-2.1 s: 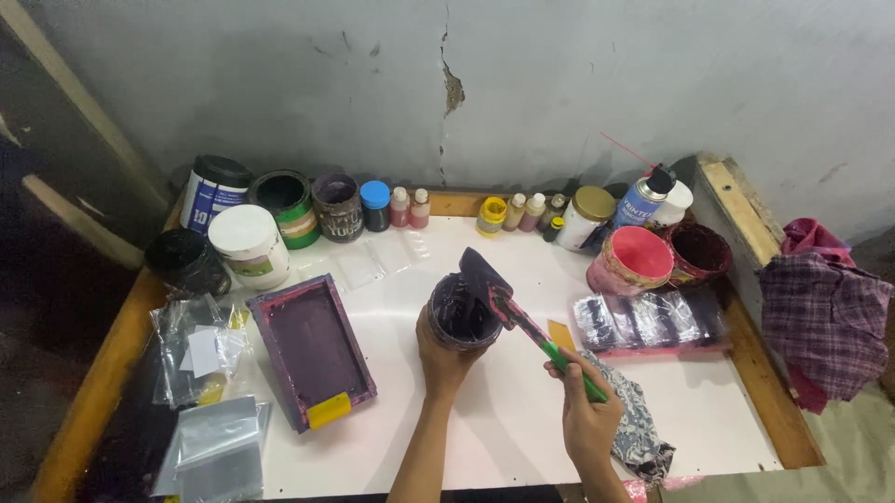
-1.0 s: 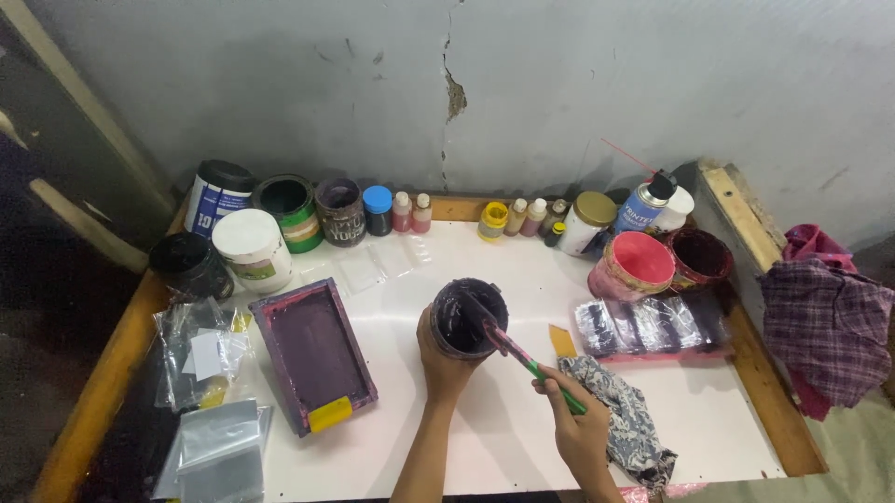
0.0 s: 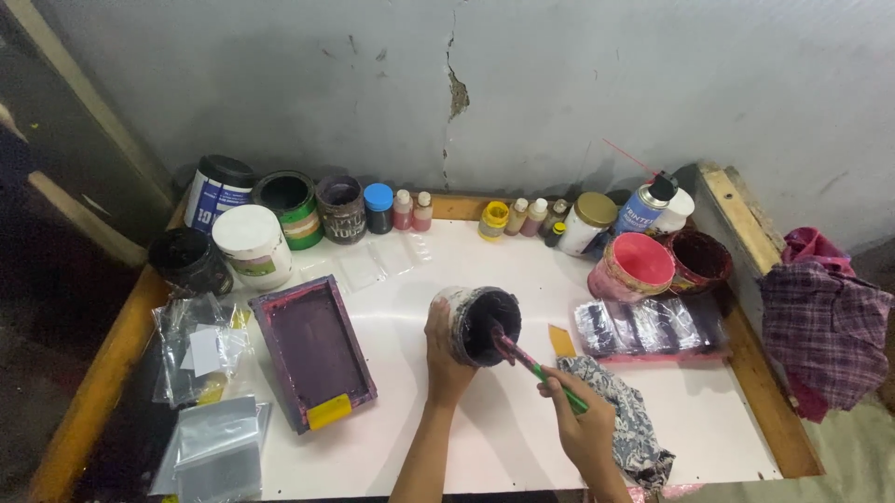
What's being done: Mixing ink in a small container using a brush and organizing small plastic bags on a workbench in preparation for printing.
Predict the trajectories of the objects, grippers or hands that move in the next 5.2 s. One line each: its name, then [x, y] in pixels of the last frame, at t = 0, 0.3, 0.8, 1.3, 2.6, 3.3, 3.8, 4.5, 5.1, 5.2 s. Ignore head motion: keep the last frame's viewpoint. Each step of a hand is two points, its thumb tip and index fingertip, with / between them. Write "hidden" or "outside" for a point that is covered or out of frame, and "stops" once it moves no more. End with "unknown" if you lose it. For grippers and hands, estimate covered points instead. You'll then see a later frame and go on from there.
white tub of dark purple ink: [480, 324] [490, 334] [494, 334] [496, 336] stops
green-handled spatula: [529, 363] [544, 355] [544, 367] [546, 368] [554, 353] [555, 366] [560, 368] [562, 385] [579, 371] [578, 374]
left hand: [492, 342]/[445, 308] [493, 344]/[471, 313] [502, 351]/[474, 314] [496, 350]/[478, 316] [501, 354]/[483, 319] [504, 355]/[487, 321] [501, 352]/[493, 322] [495, 350]/[488, 321] stops
right hand: [550, 385]/[546, 366] [552, 374]/[549, 355] [565, 375]/[557, 366] [559, 382]/[555, 362] [564, 374]/[554, 351] [563, 386]/[560, 364] [574, 388]/[571, 367] [575, 404]/[572, 385] [591, 400]/[589, 374] [592, 401]/[588, 376]

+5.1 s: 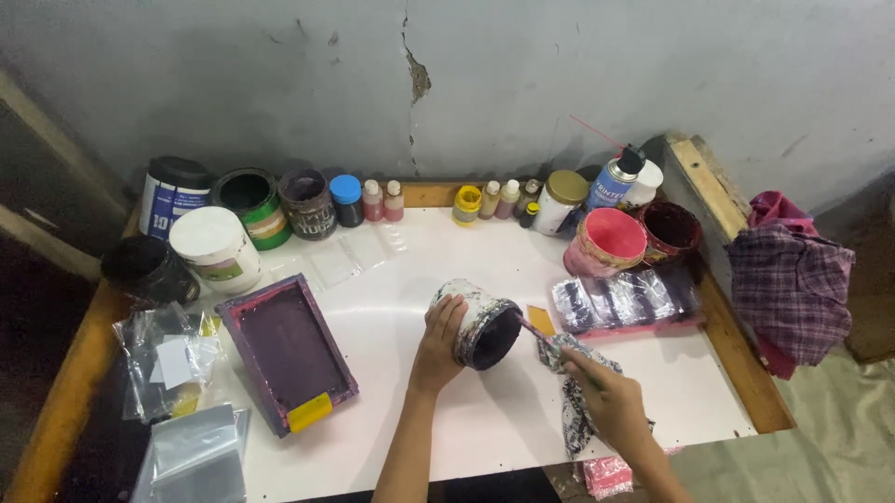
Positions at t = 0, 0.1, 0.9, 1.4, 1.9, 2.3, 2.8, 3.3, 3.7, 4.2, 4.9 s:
white tub of dark purple ink: [478, 324] [478, 325] [470, 322] [468, 318] [468, 321] [466, 320] [462, 316] [460, 309] [445, 303] stops
green-handled spatula: [557, 349] [556, 352] [551, 355] [532, 348] [519, 337] [510, 345] [489, 347] [497, 338] [508, 328] [499, 326] [497, 331]
left hand: [472, 333]/[464, 307] [471, 334]/[465, 307] [467, 331]/[456, 304] [473, 334]/[447, 301] [469, 332]/[446, 303] [470, 335]/[439, 298] [470, 331]/[430, 294] [479, 335]/[425, 292] [470, 331]/[413, 290] stops
right hand: [569, 376]/[566, 351] [570, 377]/[566, 353] [562, 380]/[560, 357] [539, 360]/[539, 341] [525, 353]/[519, 334] [527, 344]/[520, 340] [515, 358]/[505, 348] [527, 347]/[515, 341] [538, 347]/[532, 333] [525, 353]/[519, 335] [519, 355]/[514, 338]

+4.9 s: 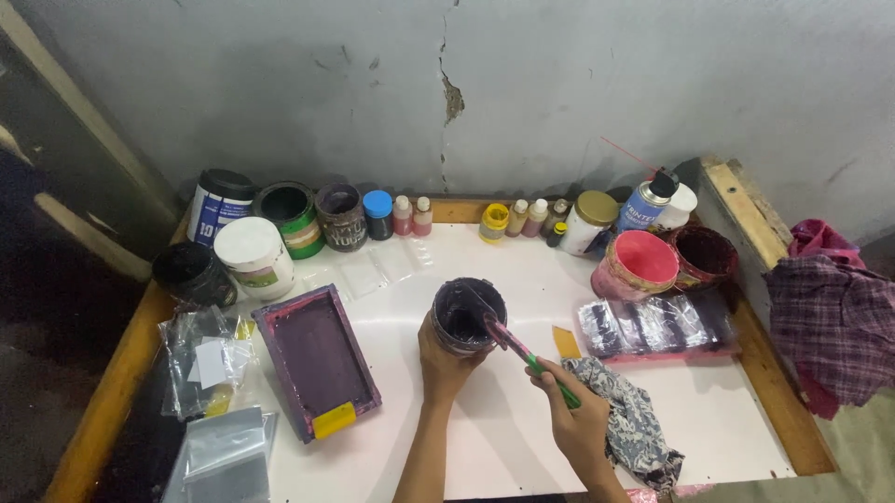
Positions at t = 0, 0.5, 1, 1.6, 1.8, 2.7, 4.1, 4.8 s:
white tub of dark purple ink: [467, 317] [467, 318] [470, 318] [473, 321] [469, 316] [468, 260] [465, 229] [465, 229]
green-handled spatula: [522, 351] [526, 348] [527, 353] [509, 339] [505, 327] [494, 268] [464, 237] [464, 237]
black-and-white patterned rag: [632, 421] [632, 421] [632, 421] [632, 421] [632, 421] [616, 416] [499, 365] [443, 336]
left hand: [493, 343]/[436, 308] [493, 344]/[436, 307] [495, 345]/[439, 307] [499, 346]/[444, 307] [494, 344]/[440, 305] [477, 288]/[445, 286] [410, 332]/[430, 340] [430, 341]/[443, 344]
right hand: [544, 377]/[539, 358] [548, 378]/[544, 358] [549, 375]/[546, 357] [558, 355]/[547, 342] [582, 365]/[589, 349] [564, 409]/[565, 405] [461, 414]/[455, 386] [433, 358]/[424, 346]

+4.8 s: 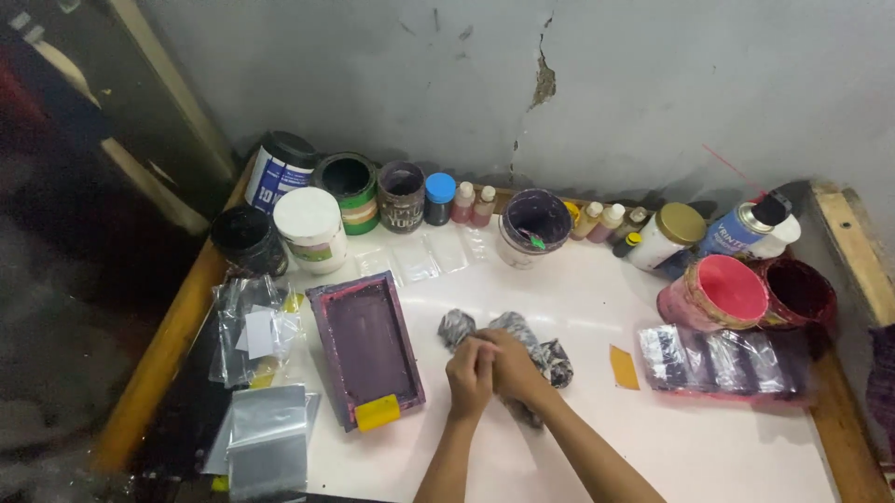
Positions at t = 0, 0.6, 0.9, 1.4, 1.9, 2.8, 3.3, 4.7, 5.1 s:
black-and-white patterned rag: [512, 356] [572, 335] [555, 346] [575, 355] [526, 411] [529, 372] [516, 399] [528, 404] [518, 414]
left hand: [487, 349]/[497, 353] [479, 346]/[491, 351] [496, 344]/[497, 347] [507, 344]/[491, 310] [512, 352]/[489, 322] [534, 363]/[511, 322] [493, 335]/[501, 350] [515, 356]/[520, 341] [491, 342]/[501, 364]
right hand: [478, 359]/[470, 345] [543, 297]/[544, 288] [517, 315]/[524, 299] [550, 320]/[545, 304] [507, 364]/[495, 348] [559, 327]/[545, 311] [579, 366]/[518, 351] [521, 328]/[524, 308] [503, 350]/[497, 331]

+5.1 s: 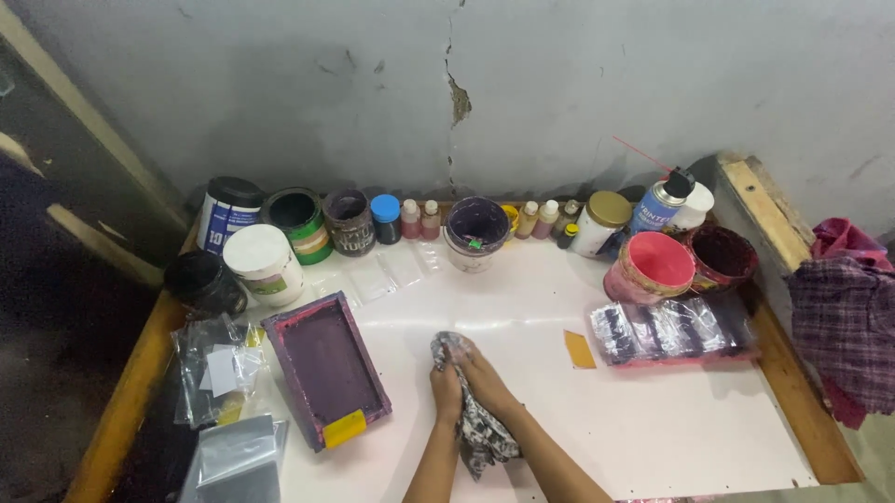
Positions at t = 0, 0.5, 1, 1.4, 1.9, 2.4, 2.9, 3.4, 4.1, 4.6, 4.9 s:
black-and-white patterned rag: [477, 407] [480, 415] [482, 418] [473, 418] [478, 392] [483, 396] [491, 390] [497, 398] [493, 400] [495, 392] [521, 424]
left hand: [451, 346]/[464, 365] [448, 349]/[463, 371] [473, 354]/[485, 361] [445, 347]/[467, 358] [468, 353]/[480, 368] [459, 355]/[478, 359] [488, 361]/[474, 382] [485, 376]/[485, 404] [483, 376]/[495, 391] [473, 359]/[474, 347] [435, 352]/[440, 340]
right hand: [460, 350]/[456, 334] [462, 354]/[454, 343] [463, 346]/[459, 344] [476, 348]/[478, 364] [484, 317]/[485, 353] [474, 337]/[471, 344] [505, 347]/[498, 338] [485, 350]/[484, 352] [476, 350]/[483, 358] [504, 333]/[499, 335] [492, 415]/[492, 389]

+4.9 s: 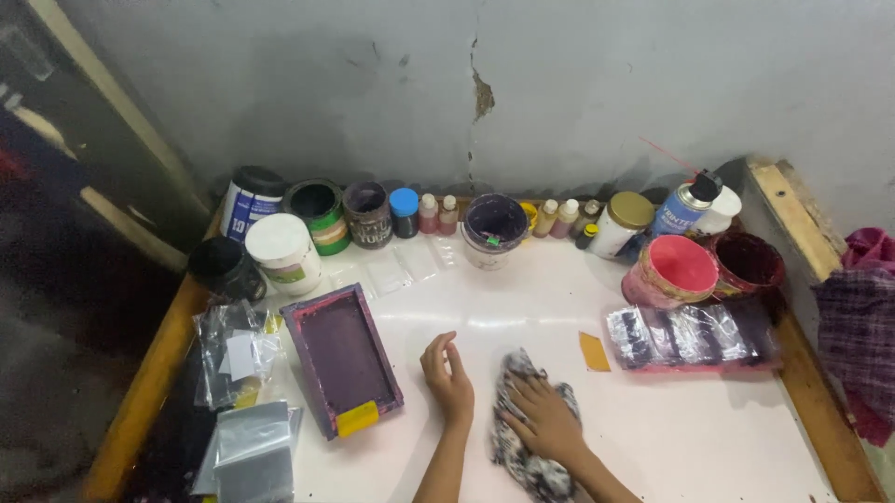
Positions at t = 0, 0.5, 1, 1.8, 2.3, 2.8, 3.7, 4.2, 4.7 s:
black-and-white patterned rag: [533, 423] [623, 431] [629, 417] stops
small clear plastic bag: [387, 271] [387, 271] [387, 271] [451, 321] [436, 318] stops
small clear plastic bag: [418, 260] [418, 260] [418, 260] [491, 332] [476, 324] stops
small clear plastic bag: [445, 251] [445, 251] [445, 251] [530, 347] [516, 334] [516, 334] [510, 326] [515, 322] [518, 327]
left hand: [450, 346]/[455, 334] [462, 342]/[464, 332] [465, 293]/[435, 275] [479, 338]/[480, 326] [490, 340]/[472, 321] [481, 336]/[461, 317] [513, 345]/[515, 340] [504, 341]/[502, 334] [491, 339]/[496, 337]
right hand: [504, 412]/[504, 387] [603, 415]/[602, 395] [509, 384]/[508, 362] [549, 342]/[543, 327] [537, 341]/[544, 337] [533, 341]/[547, 321] [550, 334]/[550, 332] [510, 350]/[513, 334] [516, 340]/[532, 320]

